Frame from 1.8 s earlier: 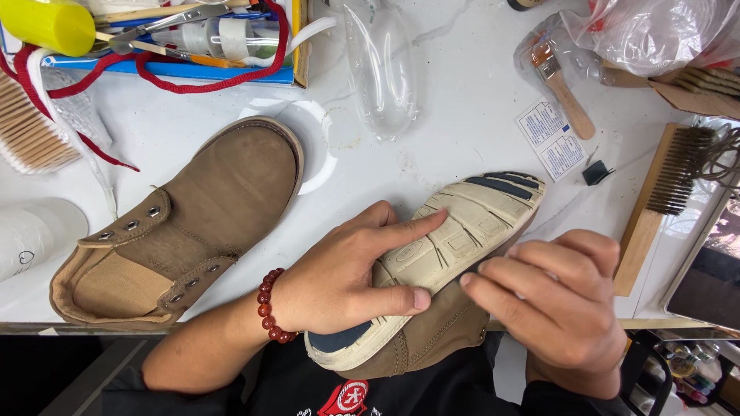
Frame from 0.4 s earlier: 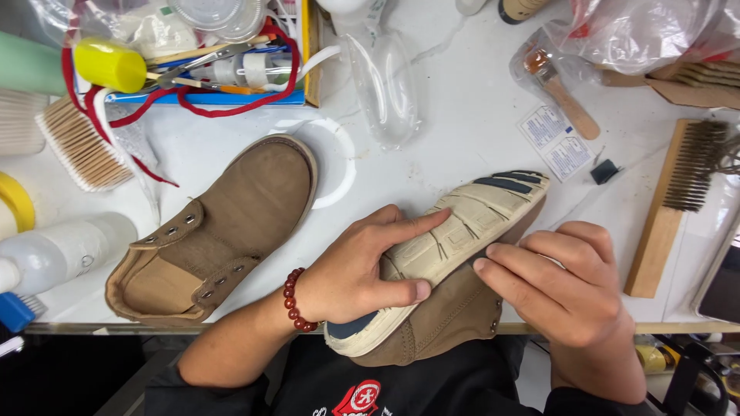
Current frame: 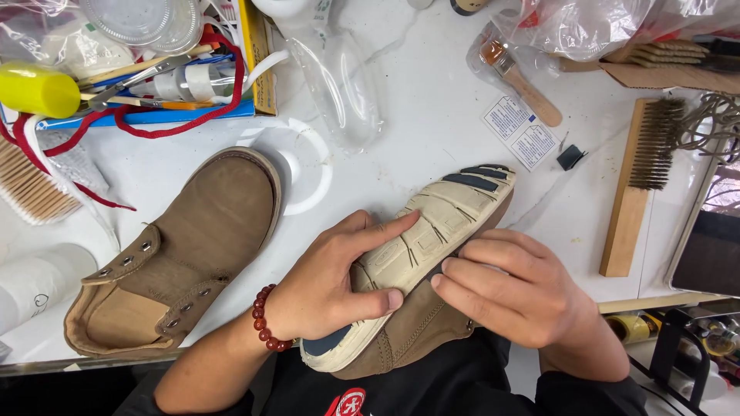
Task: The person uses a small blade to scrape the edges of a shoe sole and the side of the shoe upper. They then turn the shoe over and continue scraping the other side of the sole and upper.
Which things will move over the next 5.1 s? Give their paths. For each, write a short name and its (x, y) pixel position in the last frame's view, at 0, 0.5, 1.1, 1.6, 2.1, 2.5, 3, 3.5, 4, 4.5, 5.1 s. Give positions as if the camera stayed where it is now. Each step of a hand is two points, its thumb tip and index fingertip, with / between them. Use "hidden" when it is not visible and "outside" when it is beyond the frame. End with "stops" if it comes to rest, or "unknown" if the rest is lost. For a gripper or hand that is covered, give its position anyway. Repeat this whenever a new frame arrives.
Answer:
small dark flat blade: (445, 265) (430, 276) (435, 272) (438, 268) (459, 247) (450, 254) (453, 251) (444, 264) (444, 266) (452, 259) (447, 265)
right hand: (452, 286)/(444, 269) (441, 295)/(431, 278) (434, 305)/(425, 286) (437, 298)/(427, 280) (454, 283)/(446, 261) (450, 278)/(441, 260) (456, 289)/(442, 264) (454, 290)/(440, 269) (464, 284)/(448, 266) stops

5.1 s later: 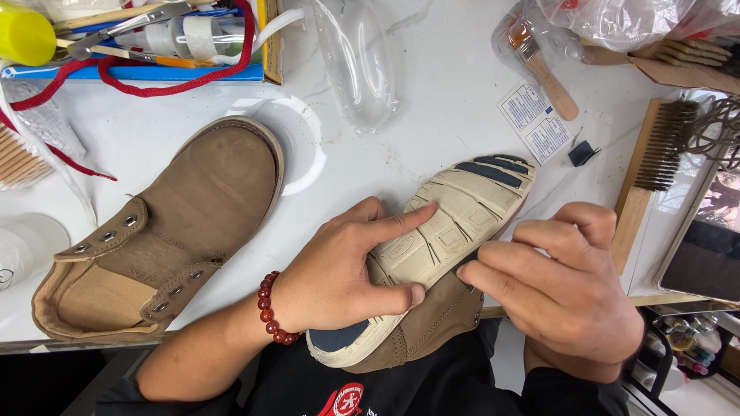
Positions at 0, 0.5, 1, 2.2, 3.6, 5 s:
small dark flat blade: (468, 262) (472, 260) (471, 260) (524, 292) (470, 285) (471, 288)
left hand: (412, 304)/(428, 209) (411, 304)/(428, 210) (411, 303)/(427, 211) (395, 291)/(419, 204) stops
right hand: (480, 284)/(469, 265) (482, 289)/(470, 266) (479, 293)/(467, 270) (520, 283)/(525, 267) (476, 286)/(487, 272) (474, 285)/(489, 272)

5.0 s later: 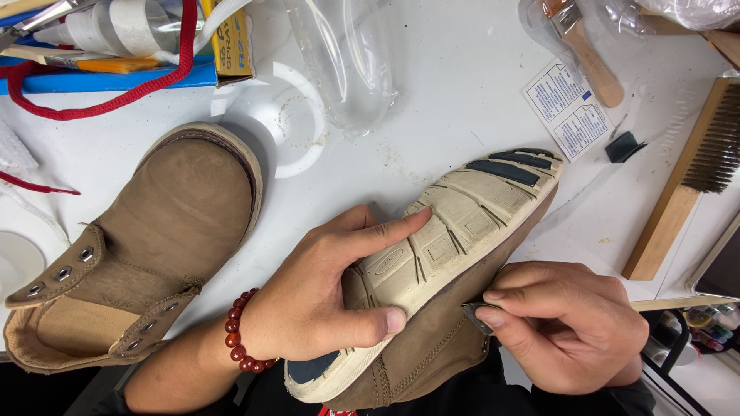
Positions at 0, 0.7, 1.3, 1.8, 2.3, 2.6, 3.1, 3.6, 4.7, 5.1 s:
small dark flat blade: (478, 314) (477, 311) (472, 310) (470, 310) (467, 304) (573, 296) (494, 292) (474, 275) (445, 290) (490, 257)
right hand: (482, 310)/(499, 296) (488, 305)/(502, 292) (482, 304)/(497, 291) (477, 306)/(494, 292) (479, 302)/(492, 288) (605, 293)/(612, 277) (499, 311)/(502, 293) (462, 304)/(456, 296) (442, 323)/(435, 309) (469, 296)/(470, 285)

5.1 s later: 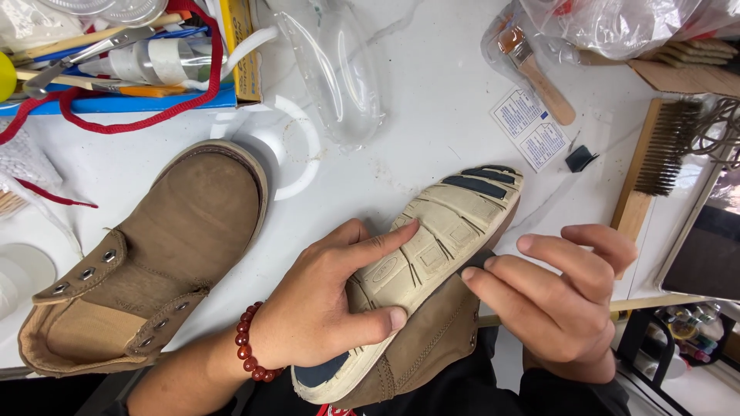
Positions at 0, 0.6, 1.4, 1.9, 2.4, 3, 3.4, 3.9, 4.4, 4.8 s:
brown suede shoe with cream sole: (414, 289) (417, 286) (419, 291) (418, 293) (423, 291) (425, 288) (452, 279) (448, 275) (429, 298) (420, 298)
small dark flat blade: (476, 262) (481, 259) (482, 257) (509, 222) (521, 212) (611, 167) (668, 201) (631, 192) (500, 287) (462, 279)
left hand: (391, 328)/(410, 225) (387, 325)/(408, 226) (391, 323)/(409, 225) (388, 317)/(407, 224) (385, 305)/(407, 221) (387, 302)/(410, 220) (386, 344)/(418, 221) (389, 336)/(408, 207) (398, 328)/(404, 216) (405, 332)/(402, 220)
right hand: (459, 298)/(460, 287) (468, 279)/(466, 273) (475, 270)/(468, 265) (497, 239)/(498, 236) (511, 226)/(514, 225) (615, 165)/(626, 162) (677, 209)/(689, 202) (639, 198)/(647, 188) (522, 279)/(526, 288) (475, 303)/(460, 294)

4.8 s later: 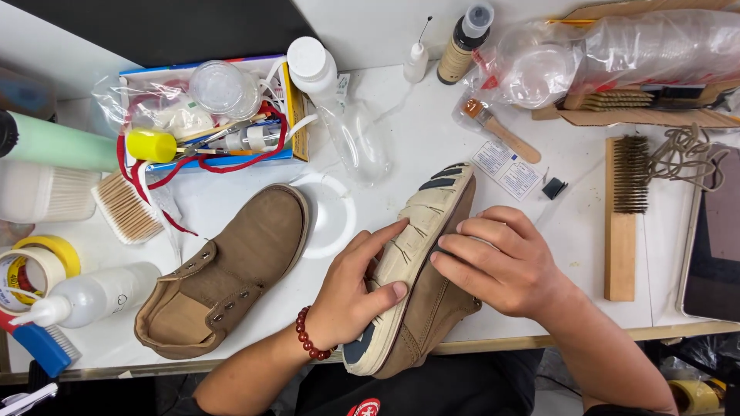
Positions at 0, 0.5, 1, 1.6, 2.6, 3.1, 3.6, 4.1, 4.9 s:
brown suede shoe with cream sole: (416, 273) (413, 264) (409, 260) (406, 258) (406, 259) (406, 260) (408, 269) stops
small dark flat blade: (439, 248) (439, 249) (436, 252) (436, 251) (430, 262) (429, 262) (437, 250) (428, 268) (424, 268)
right hand: (453, 269)/(437, 256) (447, 266)/(435, 259) (439, 263)/(429, 262) (434, 271)/(426, 264) (425, 283)/(419, 274) (428, 283)/(420, 274) (445, 271)/(438, 260) (428, 288)/(423, 275) (422, 285)/(420, 277)

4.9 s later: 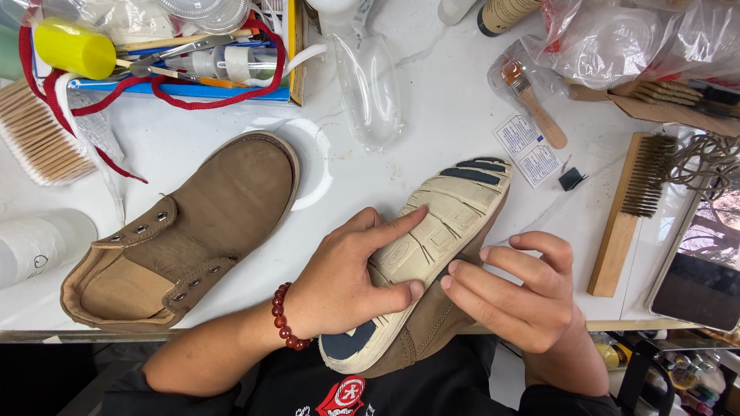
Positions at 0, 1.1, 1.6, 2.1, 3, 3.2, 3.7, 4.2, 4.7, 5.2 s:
small dark flat blade: (449, 273) (451, 267) (458, 263) (452, 267) (471, 252) (483, 244) (496, 227) (510, 207) (498, 211) (498, 214)
left hand: (414, 296)/(423, 210) (414, 297)/(421, 211) (411, 296)/(420, 211) (411, 296)/(421, 210) (408, 294)/(419, 211) (412, 291)/(421, 209) (411, 292)/(418, 208) (413, 286)/(415, 207) (406, 272)/(418, 209) (407, 270)/(418, 209)
right hand: (444, 292)/(444, 283) (453, 282)/(449, 272) (456, 279)/(453, 269) (453, 283)/(448, 271) (482, 261)/(478, 250) (486, 259)/(485, 245) (494, 241)/(499, 230) (509, 217)/(515, 210) (517, 220)/(520, 210) (513, 223)/(517, 209)

